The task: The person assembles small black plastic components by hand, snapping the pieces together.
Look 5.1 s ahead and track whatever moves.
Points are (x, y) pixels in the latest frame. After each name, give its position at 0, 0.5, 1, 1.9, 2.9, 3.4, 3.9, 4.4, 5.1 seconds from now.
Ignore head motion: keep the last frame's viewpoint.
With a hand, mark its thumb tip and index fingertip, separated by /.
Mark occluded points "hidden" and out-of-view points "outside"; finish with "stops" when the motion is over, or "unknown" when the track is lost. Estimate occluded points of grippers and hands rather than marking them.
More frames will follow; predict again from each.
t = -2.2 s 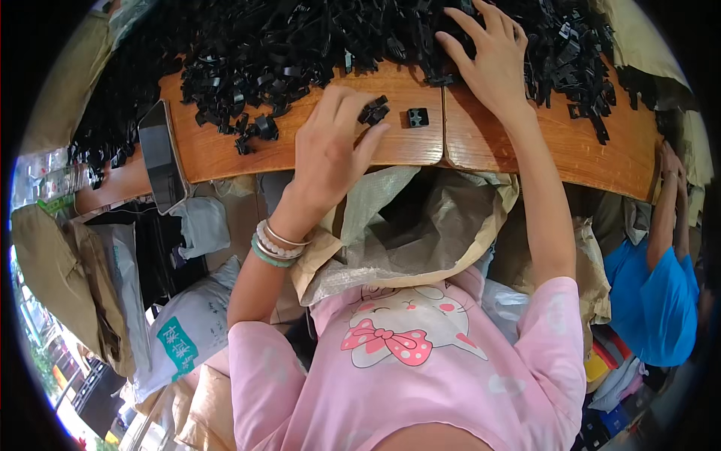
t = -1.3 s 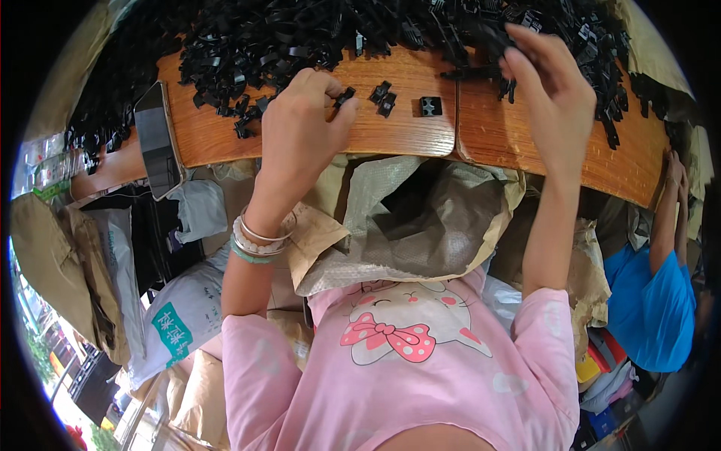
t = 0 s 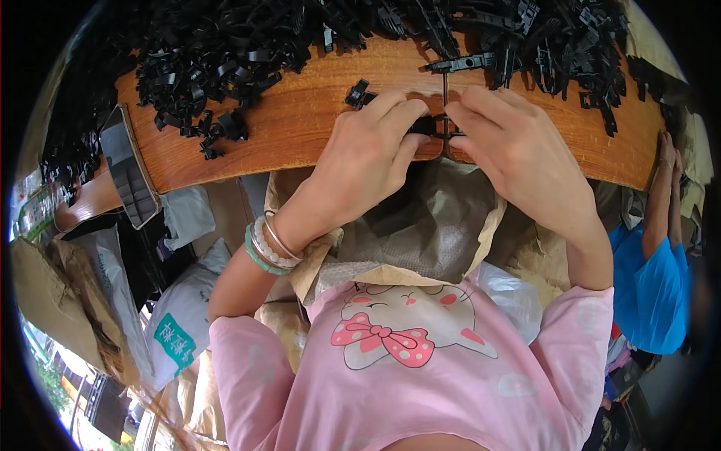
black plastic buckle lever: (451, 127) (479, 153) (469, 178) (458, 168) (441, 193) hidden hidden hidden hidden
black plastic buckle lever: (460, 64) (460, 64) (460, 64) (460, 64) (460, 64) (457, 71) (488, 125) (456, 127) (476, 144)
small black plastic clip: (424, 125) (449, 150) (447, 170) hidden hidden hidden hidden hidden hidden
small black plastic clip: (367, 100) (367, 100) (367, 100) (367, 100) (367, 100) (405, 106) (417, 121) (422, 126) (448, 144)
short black plastic tab: hidden hidden hidden (565, 109) (475, 201) hidden hidden hidden hidden
left hand: (415, 141)/(419, 114) (444, 166)/(453, 158) (461, 184)/(445, 186) (447, 169)/(437, 184) (463, 197)/(442, 191) (404, 117)/(389, 98) (414, 135)/(419, 111) (419, 138)/(424, 115) (431, 149)/(423, 132)
right hand: (462, 143)/(450, 111) (478, 165)/(476, 130) (462, 198)/(468, 158) (555, 126)/(565, 115) (451, 207)/(467, 178) (466, 76)/(473, 57) (472, 128)/(478, 103) (457, 144)/(459, 113) (466, 157)/(467, 121)

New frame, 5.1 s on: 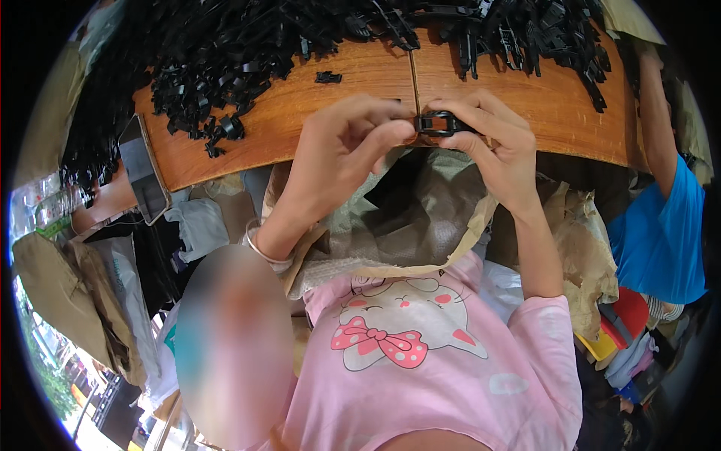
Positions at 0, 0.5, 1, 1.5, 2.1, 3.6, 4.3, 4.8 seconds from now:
black plastic buckle lever: (444, 124) (448, 154) (440, 164) (464, 193) (461, 189) (421, 161) hidden hidden
small black plastic clip: (415, 125) (430, 150) hidden hidden hidden hidden hidden hidden
small black plastic clip: (328, 78) (328, 78) (328, 78) (328, 78) (328, 78) (328, 78) (358, 81) (391, 109)
short black plastic tab: hidden hidden hidden (568, 52) (554, 119) (454, 162) hidden hidden
left hand: (403, 135)/(396, 122) (430, 152)/(438, 172) (422, 178)/(418, 176) (451, 210)/(438, 197) (447, 204)/(438, 199) (446, 168)/(439, 178) (362, 88)/(359, 73) (395, 125)/(399, 96)
right hand: (440, 141)/(435, 105) (449, 162)/(438, 130) (565, 90)/(561, 76) (556, 46)/(565, 35) (553, 135)/(564, 125) (442, 179)/(446, 148) (456, 76)/(443, 60) (472, 88)/(481, 61)

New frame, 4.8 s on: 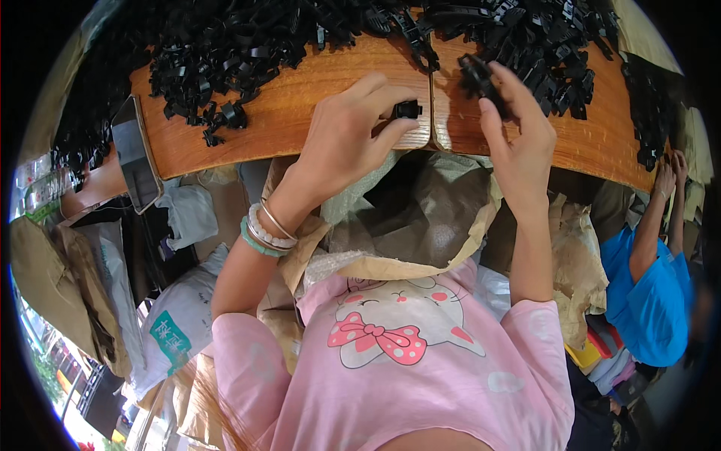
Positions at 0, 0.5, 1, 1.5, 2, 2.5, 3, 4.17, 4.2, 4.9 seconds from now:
black plastic buckle lever: (484, 86) (446, 110) (429, 105) (452, 129) (460, 180) (470, 140) (479, 123) stops
black plastic buckle lever: hidden hidden hidden (472, 78) (472, 78) (472, 78) (464, 70) (439, 140) (441, 137) (434, 115)
small black plastic clip: (406, 109) (406, 111) (412, 114) (420, 122) (430, 173) hidden hidden hidden hidden hidden
small black plastic clip: hidden hidden hidden hidden hidden hidden hidden (396, 102) (405, 103) (408, 114)
left hand: (406, 126)/(413, 96) (407, 126)/(414, 96) (411, 130)/(420, 102) (405, 130)/(408, 96) (438, 185)/(441, 191) (421, 167)/(409, 153) (240, 131)/(193, 110) (384, 111)/(378, 93) (397, 111)/(394, 91) (406, 127)/(413, 101)
right hand: (487, 96)/(500, 70) (465, 133)/(455, 101) (453, 136)/(439, 99) (462, 146)/(457, 113) (449, 192)/(440, 154) (460, 153)/(466, 121) (486, 70)/(472, 47) (441, 151)/(449, 125) (442, 150)/(451, 124) (446, 132)/(443, 108)

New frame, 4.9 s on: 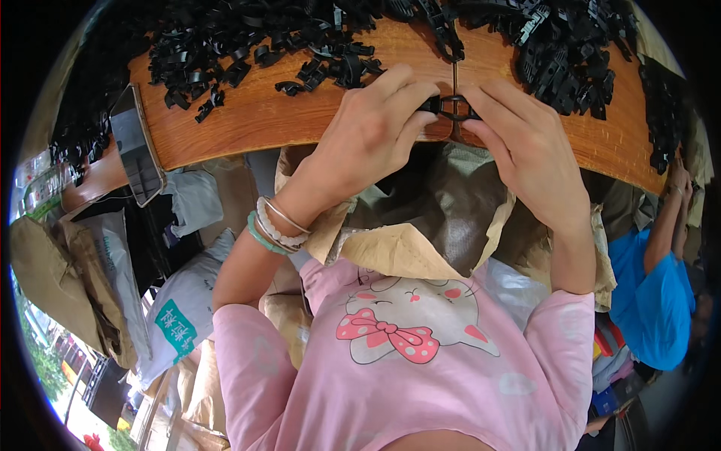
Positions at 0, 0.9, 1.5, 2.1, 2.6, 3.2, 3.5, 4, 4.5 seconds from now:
black plastic buckle lever: (458, 108) (462, 155) (505, 74) (498, 66) (493, 60) stops
black plastic buckle lever: hidden hidden hidden (480, 20) (453, 132) (464, 103) (459, 105) (451, 105) (475, 156)
small black plastic clip: (429, 105) (440, 149) hidden hidden hidden hidden hidden hidden hidden
small black plastic clip: hidden hidden (355, 69) (345, 90) (389, 83) (422, 99) (421, 101) (421, 102) (434, 151)
left hand: (427, 118)/(436, 92) (453, 164)/(452, 177) (370, 76)/(345, 68) (328, 103)/(324, 93) (385, 103)/(381, 79) (416, 113)/(425, 85) (422, 116)/(430, 85) (424, 114)/(432, 85) (421, 112)/(426, 147)
right hand: (470, 126)/(468, 101) (466, 166)/(456, 128) (500, 85)/(500, 60) (464, 43)/(480, 30) (448, 140)/(455, 113) (471, 119)/(472, 86) (471, 122)/(466, 89) (459, 121)/(457, 95) (478, 161)/(470, 126)

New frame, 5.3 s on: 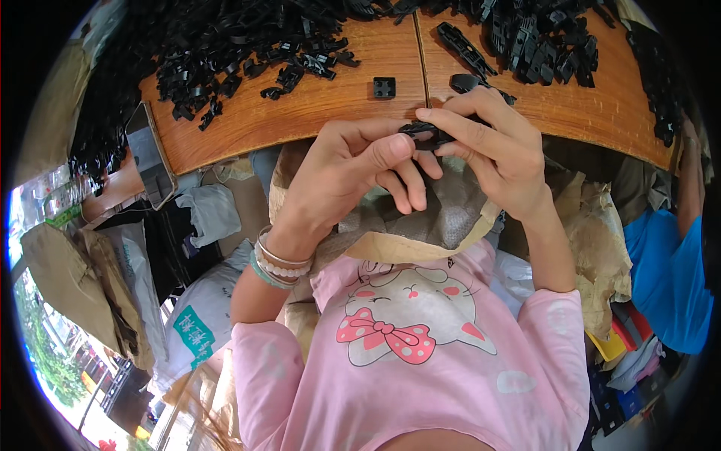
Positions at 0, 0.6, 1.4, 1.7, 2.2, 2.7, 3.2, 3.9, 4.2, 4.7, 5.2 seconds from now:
black plastic buckle lever: (430, 135) (429, 91) (427, 61) (426, 45) stops
black plastic buckle lever: hidden hidden (318, 18) (440, 1) (414, 89) (402, 84) (424, 98) (423, 48) (423, 65) stops
black plastic buckle lever: hidden hidden hidden hidden hidden hidden hidden hidden outside outside (458, 109)
small black plastic clip: hidden hidden (360, 67) (402, 85) (391, 95) (393, 95) (408, 106) hidden hidden hidden hidden
left hand: (409, 132)/(430, 144) (396, 101)/(396, 110) (356, 78)/(353, 70) (400, 100)/(395, 87) (394, 109)/(390, 85) (387, 109)/(393, 81) (393, 111)/(395, 105) (356, 99)/(350, 104) (323, 81)/(314, 67) (339, 105)/(311, 94) (308, 92)/(316, 68)
right hand: (440, 152)/(426, 111) (442, 102)/(431, 73) (312, 6)/outside outside (429, 114)/(415, 74) (425, 103)/(425, 81) (432, 129)/(429, 92) (440, 70)/(439, 42) outside (485, 21)/outside (449, 135)/(439, 104)

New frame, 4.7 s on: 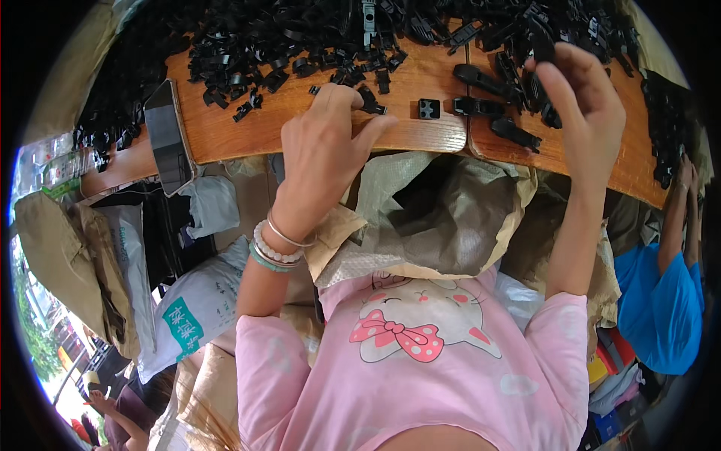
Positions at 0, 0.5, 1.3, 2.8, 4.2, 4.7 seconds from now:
black plastic buckle lever: (542, 47) (497, 146) (574, 132) (474, 167) (470, 172) (477, 184)
small black plastic clip: (367, 99) (367, 98) (433, 118) (456, 160) hidden hidden
left hand: (382, 120)/(357, 105) (353, 102)/(366, 79) (433, 132)/(442, 106) (464, 167)/(464, 177) (458, 175)/(452, 170) (470, 192)/(462, 178)
right hand: (536, 72)/(541, 48) (485, 168)/(481, 138) (573, 119)/(564, 93) (476, 182)/(471, 140) (565, 141)/(568, 123) (585, 138)/(591, 121)

